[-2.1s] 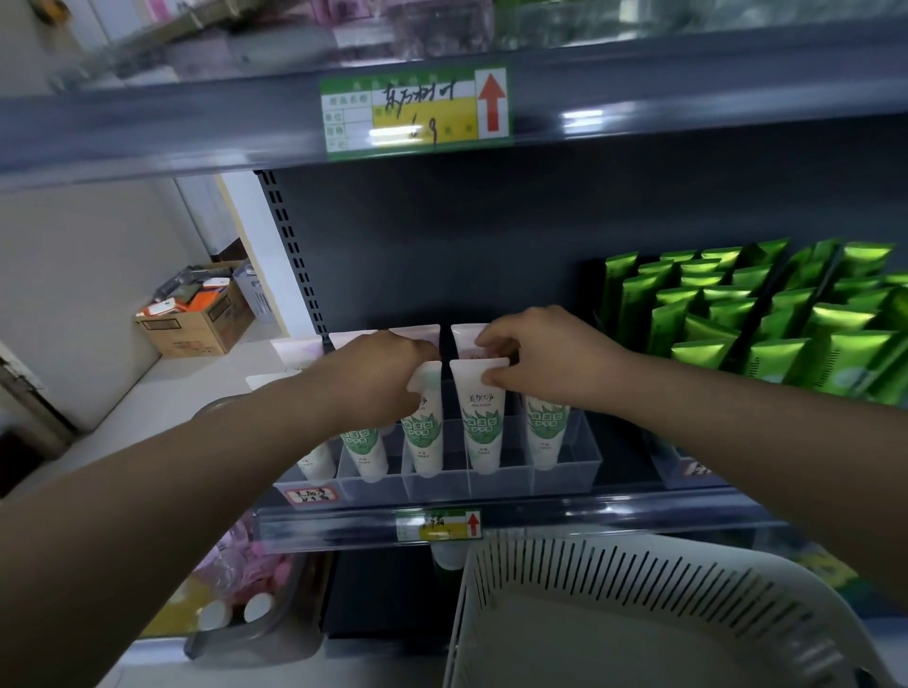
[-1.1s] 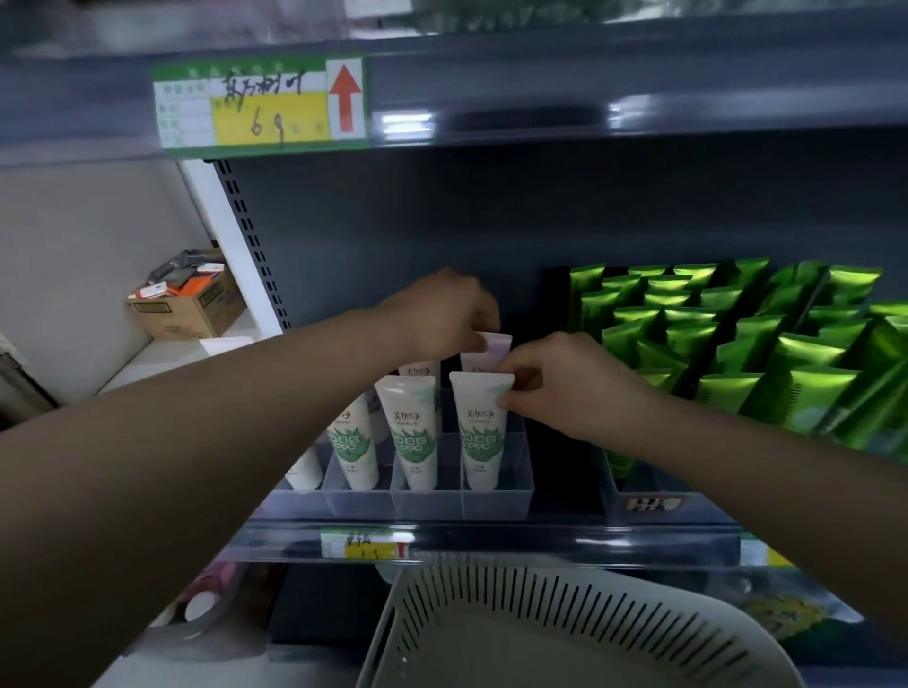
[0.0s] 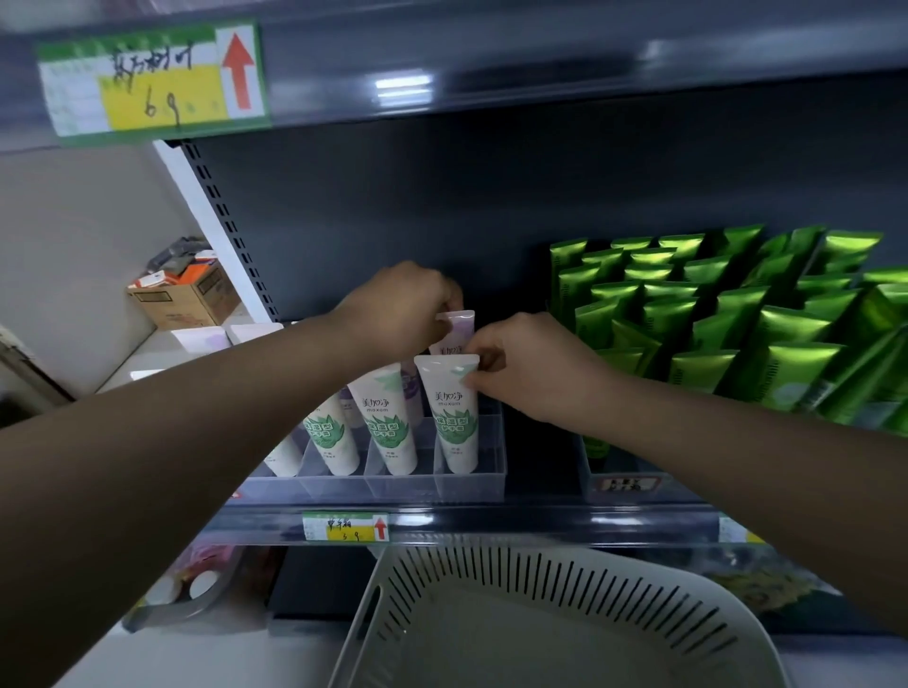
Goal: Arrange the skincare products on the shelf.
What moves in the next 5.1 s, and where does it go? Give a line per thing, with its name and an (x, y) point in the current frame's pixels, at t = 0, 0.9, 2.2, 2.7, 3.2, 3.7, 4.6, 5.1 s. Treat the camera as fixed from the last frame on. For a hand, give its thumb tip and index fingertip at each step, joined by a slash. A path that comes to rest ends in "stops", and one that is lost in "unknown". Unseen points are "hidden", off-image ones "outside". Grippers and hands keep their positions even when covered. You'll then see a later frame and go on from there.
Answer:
pale purple tube: (453, 336) hidden (486, 345) stops
shiny green tube: hidden (630, 351) (630, 351) (630, 351) (630, 351) (630, 351) (607, 341) (602, 342)
left hand: (444, 318)/(455, 315) (611, 306)/(607, 278) (603, 386)/(618, 347) (601, 382)/(627, 337) (619, 389)/(628, 341) (611, 310)/(607, 274) (581, 306)/(583, 301) (576, 304)/(582, 298)
right hand: (467, 375)/(455, 368) (658, 327)/(644, 289) (698, 366)/(678, 336) (698, 367)/(682, 338) (687, 376)/(675, 335) (655, 322)/(649, 296) (628, 324)/(615, 329) (613, 329)/(602, 328)

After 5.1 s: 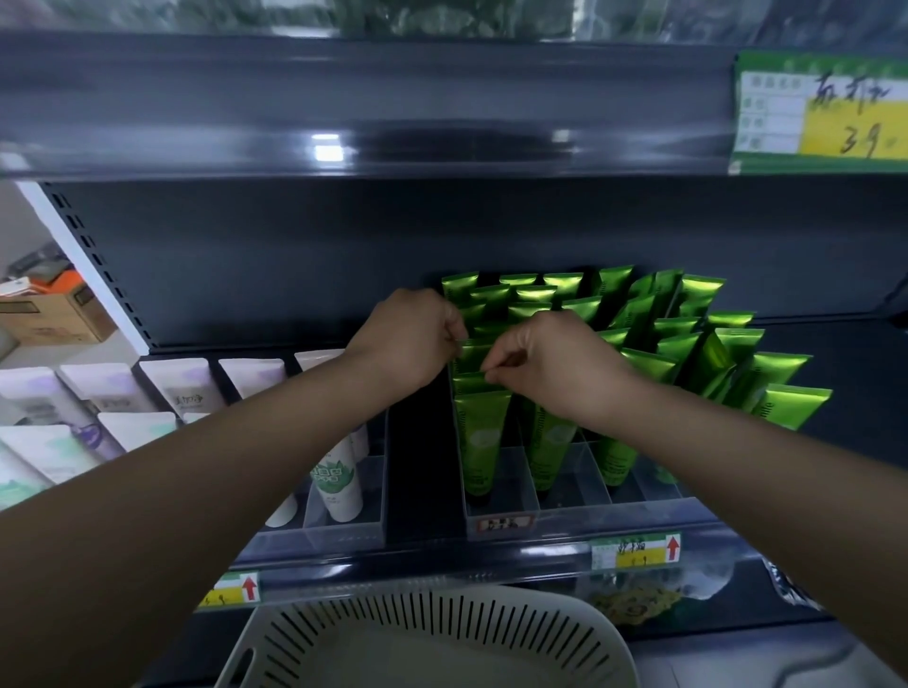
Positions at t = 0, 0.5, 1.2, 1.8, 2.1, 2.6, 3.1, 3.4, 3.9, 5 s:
shiny green tube: hidden hidden (490, 331) (479, 330) (465, 332) stops
shiny green tube: hidden hidden hidden hidden hidden hidden (487, 297) (484, 296) (473, 297) (463, 296)
left hand: (457, 343)/(464, 336) (442, 345)/(456, 326) (453, 312)/(450, 304) (445, 305)/(453, 301) (447, 301)/(454, 298) (449, 306)/(454, 297) (429, 267)/(448, 260) (446, 279)/(449, 274) (440, 273)/(449, 273) (452, 250)/(461, 241)
right hand: (485, 371)/(476, 370) (504, 357)/(490, 348) (508, 318)/(492, 310) (492, 318)/(482, 316) (477, 321)/(465, 318) (473, 329)/(467, 313) (503, 276)/(490, 260) (496, 281)/(479, 276) (481, 282)/(470, 280) (500, 257)/(493, 242)

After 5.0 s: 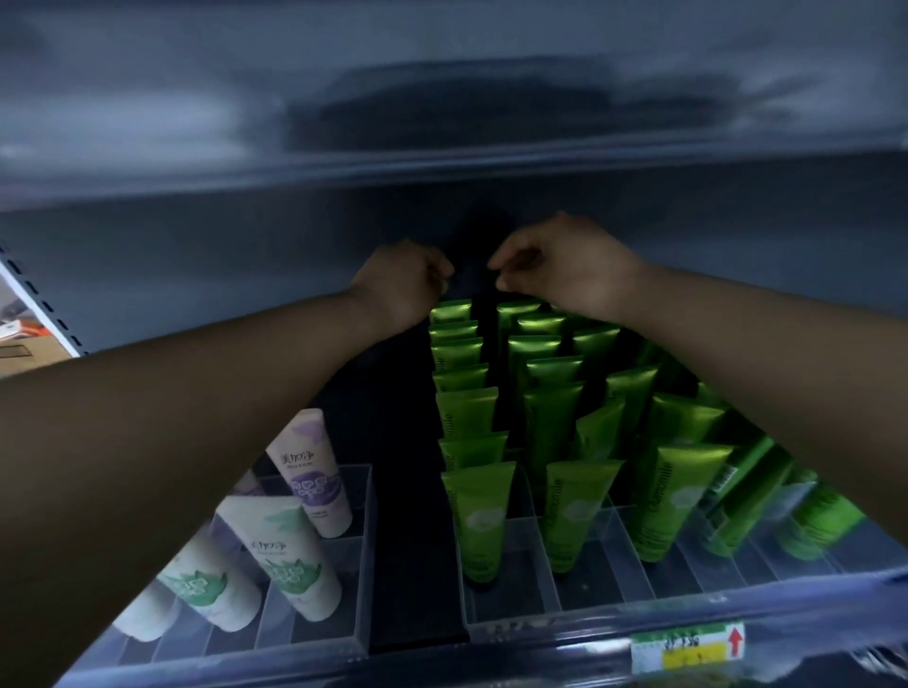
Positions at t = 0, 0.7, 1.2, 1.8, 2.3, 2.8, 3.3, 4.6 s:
shiny green tube: (541, 325) (539, 325) (535, 323) (521, 326) (521, 324) (525, 324) hidden hidden
left hand: (440, 277)/(450, 264) (508, 298)/(519, 290) (502, 294)/(517, 290) (499, 285)/(508, 293) (499, 280)/(512, 280) (517, 281)/(536, 264) (527, 345)/(534, 327) (513, 325)/(526, 323)
right hand: (496, 282)/(487, 265) (553, 314)/(537, 306) (551, 311)/(536, 311) (535, 315)/(519, 315) (542, 314)/(526, 306) (572, 288)/(554, 271) (571, 369)/(553, 354) (552, 361)/(539, 357)

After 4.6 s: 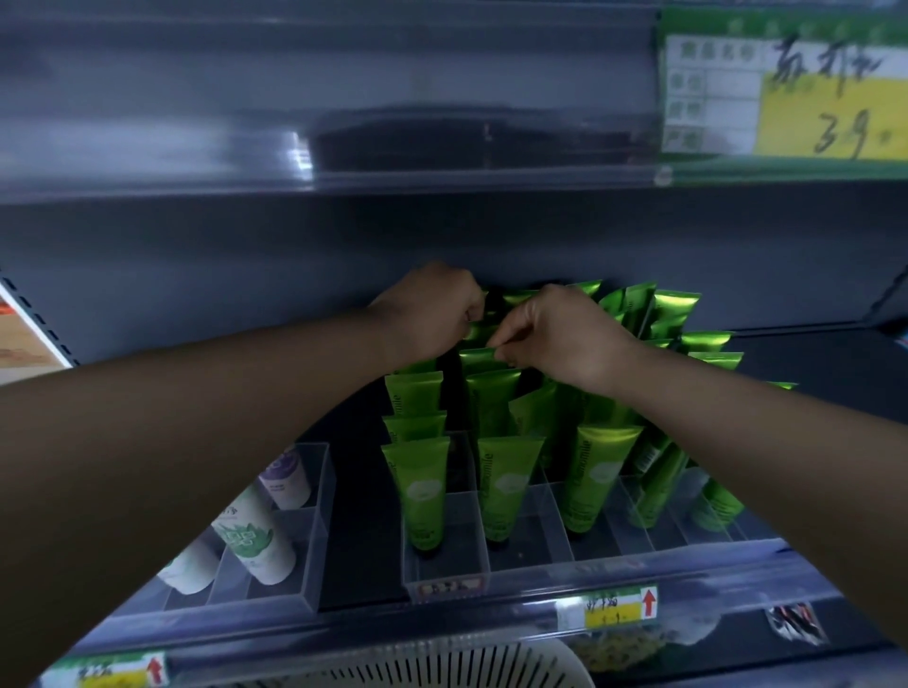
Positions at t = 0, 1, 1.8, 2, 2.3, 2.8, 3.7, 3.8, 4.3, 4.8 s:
shiny green tube: (535, 411) (535, 411) (518, 413) (508, 411) (500, 414) (502, 418) hidden hidden hidden hidden
shiny green tube: (660, 482) (660, 482) (660, 482) (660, 482) (660, 482) (660, 482) (669, 476) (667, 475) (659, 463) (661, 465)
left hand: (464, 316)/(478, 314) (497, 361)/(508, 325) (475, 360)/(500, 360) (475, 359)/(496, 362) (477, 357)/(491, 362) (477, 361)/(497, 362) (617, 438)/(619, 406) (609, 440)/(618, 411) (591, 426)/(606, 410) (583, 422)/(599, 405)
right hand: (496, 350)/(485, 345) (552, 362)/(532, 344) (528, 393)/(513, 387) (522, 391)/(505, 387) (510, 394)/(494, 392) (518, 394)/(501, 375) (697, 441)/(668, 410) (694, 438)/(666, 415) (675, 417)/(654, 401) (675, 416)/(656, 401)

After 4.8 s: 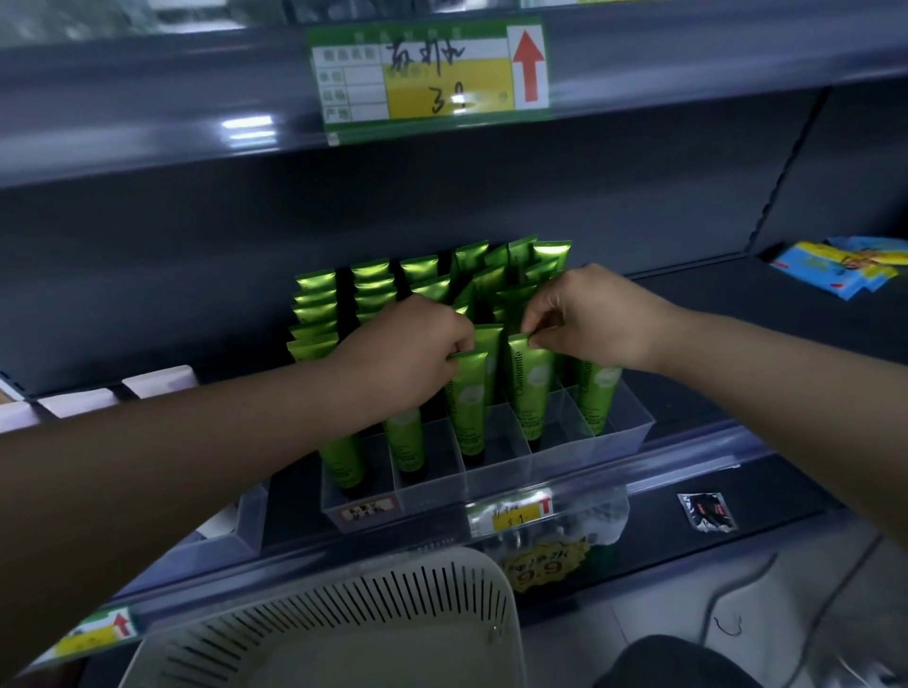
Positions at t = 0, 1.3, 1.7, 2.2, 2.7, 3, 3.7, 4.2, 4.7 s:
shiny green tube: (487, 342) (474, 340) (461, 342) stops
shiny green tube: hidden hidden hidden hidden hidden (468, 297) (453, 302) (438, 304) (436, 306)
left hand: (454, 355)/(471, 341) (440, 320)/(446, 304) (432, 314)/(445, 302) (426, 315)/(440, 304) (431, 320)/(438, 303) (417, 289)/(421, 270) (419, 289)/(430, 276) (419, 276)/(420, 281) (417, 281)/(423, 286)
right hand: (529, 340)/(517, 331) (483, 331)/(472, 322) (473, 334)/(464, 328) (461, 339)/(452, 333) (477, 330)/(460, 318) (491, 281)/(469, 276) (454, 291)/(441, 291) (436, 293)/(427, 291) (431, 294)/(423, 295)

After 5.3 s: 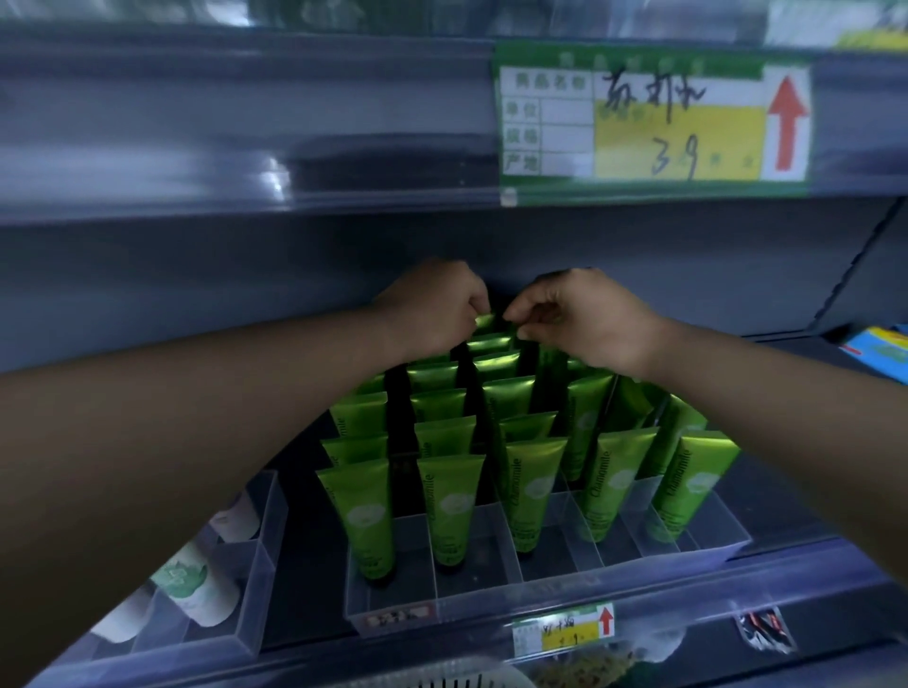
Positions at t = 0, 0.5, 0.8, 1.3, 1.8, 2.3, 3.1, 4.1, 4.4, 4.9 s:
left hand: (467, 313)/(487, 307) (473, 303)/(488, 279) (468, 317)/(473, 298) (465, 314)/(471, 310) (461, 300)/(462, 309) (458, 303)/(463, 315) (526, 290)/(515, 293) (522, 296)/(524, 305) (521, 301)/(522, 309) (521, 300)/(524, 294)
right hand: (521, 331)/(507, 318) (528, 309)/(502, 295) (528, 311)/(495, 301) (511, 318)/(498, 318) (480, 320)/(471, 315) (481, 322)/(468, 313) (582, 296)/(562, 289) (549, 309)/(538, 308) (545, 312)/(536, 312) (554, 305)/(549, 290)

